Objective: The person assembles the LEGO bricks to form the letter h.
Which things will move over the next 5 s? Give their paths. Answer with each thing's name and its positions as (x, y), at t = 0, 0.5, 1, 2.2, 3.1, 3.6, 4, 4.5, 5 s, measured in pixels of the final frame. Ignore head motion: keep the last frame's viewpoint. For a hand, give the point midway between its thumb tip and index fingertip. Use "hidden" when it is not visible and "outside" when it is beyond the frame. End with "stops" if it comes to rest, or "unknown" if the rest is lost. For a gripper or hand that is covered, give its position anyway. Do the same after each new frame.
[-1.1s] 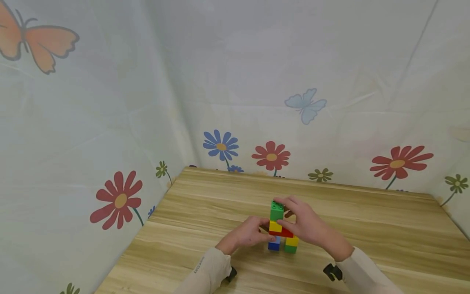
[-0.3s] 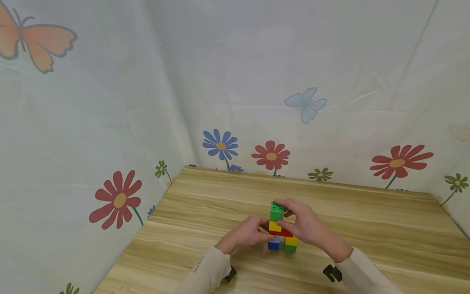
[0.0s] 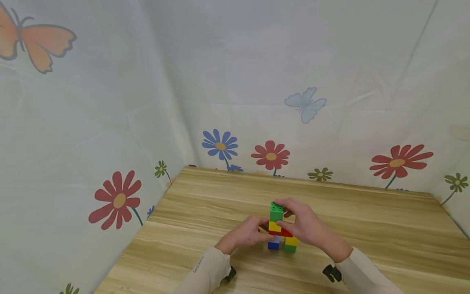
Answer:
multicolored LEGO letter h assembly: (280, 231) (279, 231) (279, 231) (279, 231) (280, 231) (281, 226) (282, 221) (281, 217) (280, 215)
left hand: (271, 231) (270, 231) (270, 231) (271, 231) (270, 232) (270, 226) (272, 221) stops
right hand: (269, 211) (269, 211) (269, 212) (269, 211) (291, 229) (289, 230) (289, 225) (289, 221) (286, 223)

